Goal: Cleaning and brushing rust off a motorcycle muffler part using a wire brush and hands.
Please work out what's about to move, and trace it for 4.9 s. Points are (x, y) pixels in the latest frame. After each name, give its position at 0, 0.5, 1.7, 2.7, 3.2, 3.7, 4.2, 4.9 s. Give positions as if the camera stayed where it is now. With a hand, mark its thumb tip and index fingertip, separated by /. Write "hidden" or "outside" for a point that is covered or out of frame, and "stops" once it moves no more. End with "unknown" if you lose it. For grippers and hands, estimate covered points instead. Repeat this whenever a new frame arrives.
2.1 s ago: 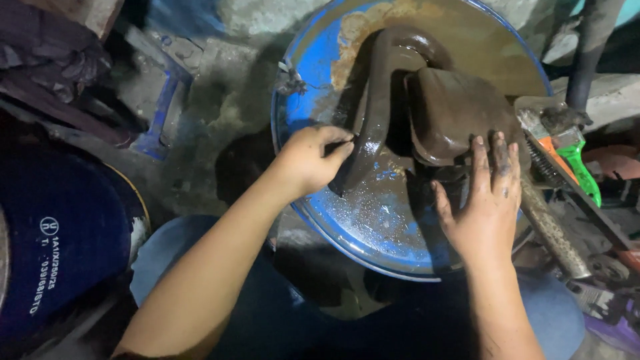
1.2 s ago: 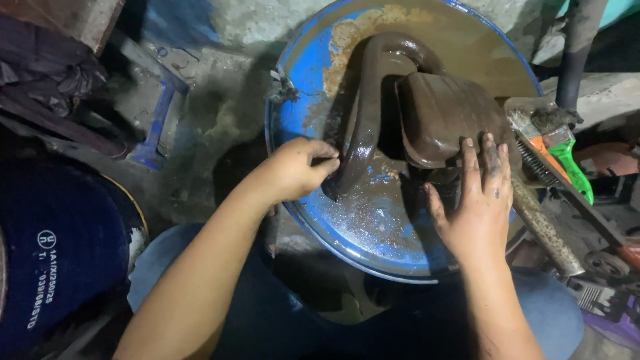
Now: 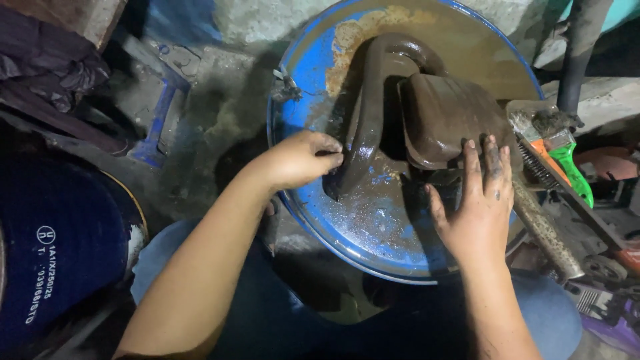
left hand: (343, 158)/(342, 149) (342, 159)/(342, 153) (336, 162)/(331, 173) (334, 164)/(331, 175) (347, 150)/(347, 142) (334, 163)/(319, 170) (349, 148)/(348, 138) (346, 152)/(347, 147)

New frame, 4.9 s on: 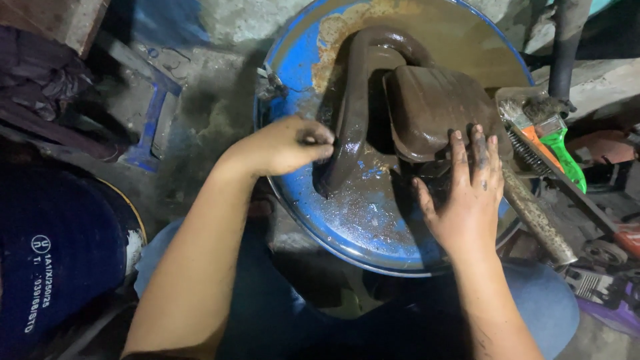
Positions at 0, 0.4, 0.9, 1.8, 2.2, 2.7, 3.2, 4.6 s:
left hand: (332, 148)/(334, 143) (325, 163)/(327, 156) (325, 169)/(325, 161) (327, 154)/(332, 145) (327, 152)/(332, 146) (327, 157)/(331, 150) (325, 167)/(323, 158) (319, 171)/(320, 162)

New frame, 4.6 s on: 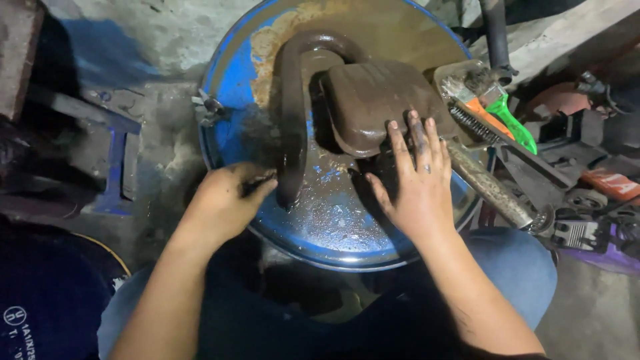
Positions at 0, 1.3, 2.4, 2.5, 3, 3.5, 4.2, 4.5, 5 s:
right hand: (370, 175)/(394, 124) (370, 175)/(395, 125) (370, 182)/(392, 126) (370, 183)/(391, 127) (361, 212)/(390, 132) (356, 217)/(390, 132) (357, 208)/(389, 133) stops

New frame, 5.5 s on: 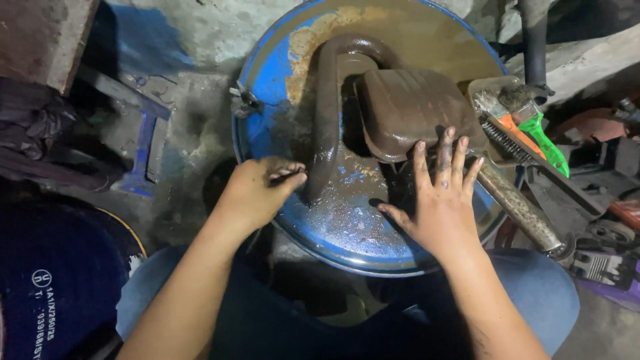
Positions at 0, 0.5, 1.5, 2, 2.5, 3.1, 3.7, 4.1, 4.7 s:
thin dark metal scraper blade: (252, 241) (263, 239) (271, 235) (270, 239) (269, 240) hidden hidden hidden (232, 190)
left hand: (303, 177)/(302, 171) (305, 182)/(304, 175) (306, 180)/(304, 172) (308, 172)/(306, 160) (307, 172)/(305, 161) (306, 192)/(304, 183) (307, 192)/(301, 183) (312, 172)/(307, 156) (322, 160)/(323, 144)

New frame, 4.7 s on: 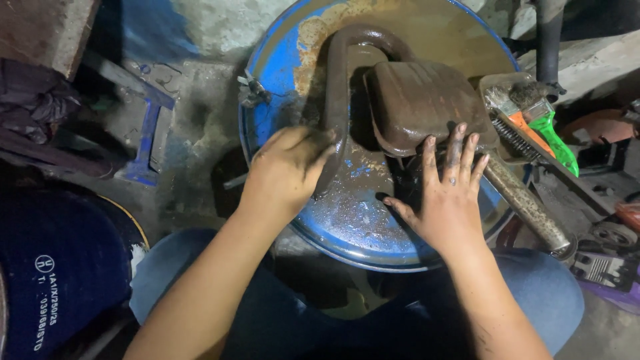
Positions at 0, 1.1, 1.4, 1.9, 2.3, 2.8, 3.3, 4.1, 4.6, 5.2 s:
thin dark metal scraper blade: (238, 180) (248, 192) (243, 196) (240, 164) (244, 199) (298, 195) (356, 190) (362, 194) (361, 178) (363, 160)
left hand: (331, 152)/(331, 135) (329, 194)/(339, 180) (313, 198)/(335, 178) (340, 136)/(336, 130) (320, 186)/(336, 175) (333, 162)/(330, 149) (348, 167)/(337, 152) (322, 177)/(314, 155) (320, 175)/(313, 156) (326, 171)/(317, 150)
right hand: (386, 202)/(433, 138) (386, 201)/(432, 138) (386, 201)/(432, 137) (386, 201)/(431, 137) (386, 202)/(430, 138) (393, 204)/(424, 144) (375, 211)/(363, 199) (380, 223)/(381, 201) (383, 213)/(376, 185) (384, 189)/(371, 164)

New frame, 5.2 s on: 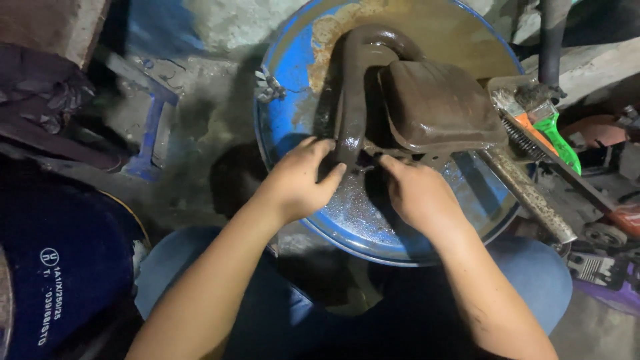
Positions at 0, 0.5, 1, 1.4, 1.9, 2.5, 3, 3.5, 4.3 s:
thin dark metal scraper blade: (376, 157) (381, 144) hidden hidden hidden hidden hidden hidden (557, 126)
left hand: (344, 166)/(333, 146) (312, 155)/(338, 150) (274, 117)/(289, 94) (256, 110)/(273, 85) (254, 110)/(273, 90) (246, 114)/(267, 95) (241, 117)/(260, 102) (230, 101)/(268, 106) (332, 155)/(328, 147)
right hand: (396, 186)/(383, 161) (415, 168)/(413, 156) (318, 168)/(325, 175) (309, 159)/(320, 167) (299, 139)/(307, 141) (324, 115)/(329, 105) (331, 123)/(329, 122) (310, 145)/(316, 145) (573, 141)/(581, 130)

